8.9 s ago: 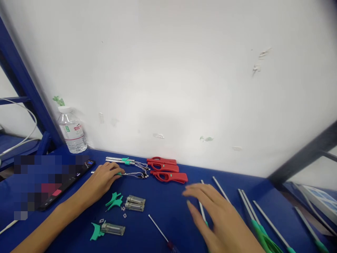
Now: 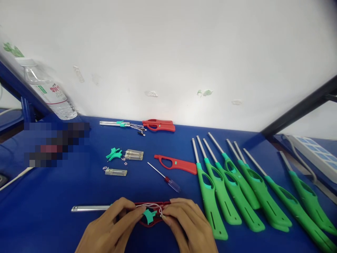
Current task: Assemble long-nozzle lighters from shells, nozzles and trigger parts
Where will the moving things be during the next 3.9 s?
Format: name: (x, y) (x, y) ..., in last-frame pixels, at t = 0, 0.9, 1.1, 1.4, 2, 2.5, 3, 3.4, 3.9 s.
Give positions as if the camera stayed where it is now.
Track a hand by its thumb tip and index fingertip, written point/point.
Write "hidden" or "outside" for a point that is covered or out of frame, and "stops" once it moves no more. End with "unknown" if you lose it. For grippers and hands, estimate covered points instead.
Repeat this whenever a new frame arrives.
red shell half, open side up: (157, 213) (158, 214) (159, 214) (158, 214) (159, 214) (161, 210) (162, 208) hidden hidden
teal trigger part: (150, 216) (154, 214) (154, 212) (154, 211) (154, 212) (154, 212) (155, 212) hidden hidden

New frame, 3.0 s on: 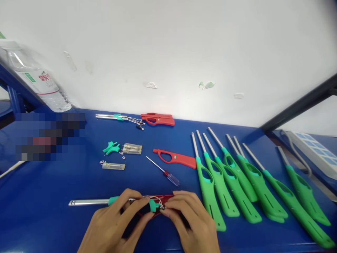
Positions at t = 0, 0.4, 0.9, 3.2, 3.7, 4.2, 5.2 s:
metal nozzle with teal collar and wires: (106, 201) (105, 202) (106, 200) hidden (120, 201) stops
clear fuel tank: (114, 166) (114, 166) (114, 166) (114, 166) (114, 166) (130, 160) (160, 149)
right hand: (168, 208)/(165, 208) (168, 209)/(163, 205) (169, 206)/(158, 211) (171, 217)/(162, 210) (193, 178)/(182, 171) (175, 157)/(171, 158) (166, 160)/(157, 156)

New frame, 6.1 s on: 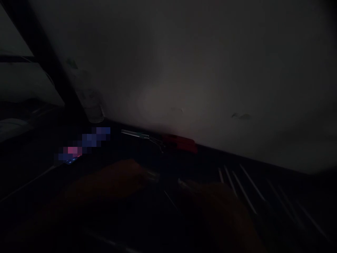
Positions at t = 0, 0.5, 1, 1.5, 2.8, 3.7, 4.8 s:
clear fuel tank: (185, 184) (180, 195) (181, 201) (182, 202) (185, 192) (186, 195) (191, 205)
right hand: (189, 200)/(179, 195) (188, 202)/(175, 195) (187, 205)/(179, 201) (188, 203)/(177, 202) (183, 221)/(182, 189) (190, 207)/(181, 199) (198, 196)/(196, 219)

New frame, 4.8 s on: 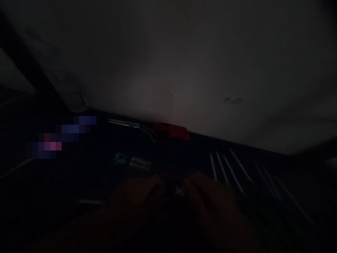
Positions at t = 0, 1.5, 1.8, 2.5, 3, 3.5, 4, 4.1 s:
clear fuel tank: (180, 190) (175, 193) (175, 193) (173, 192) hidden hidden hidden hidden
left hand: (166, 189)/(166, 192) (168, 199)/(169, 181) stops
right hand: (188, 181)/(185, 202) (174, 196)/(172, 187) (175, 196)/(170, 188) (159, 141)/(157, 137) (172, 188)/(166, 180) (175, 199)/(169, 189) stops

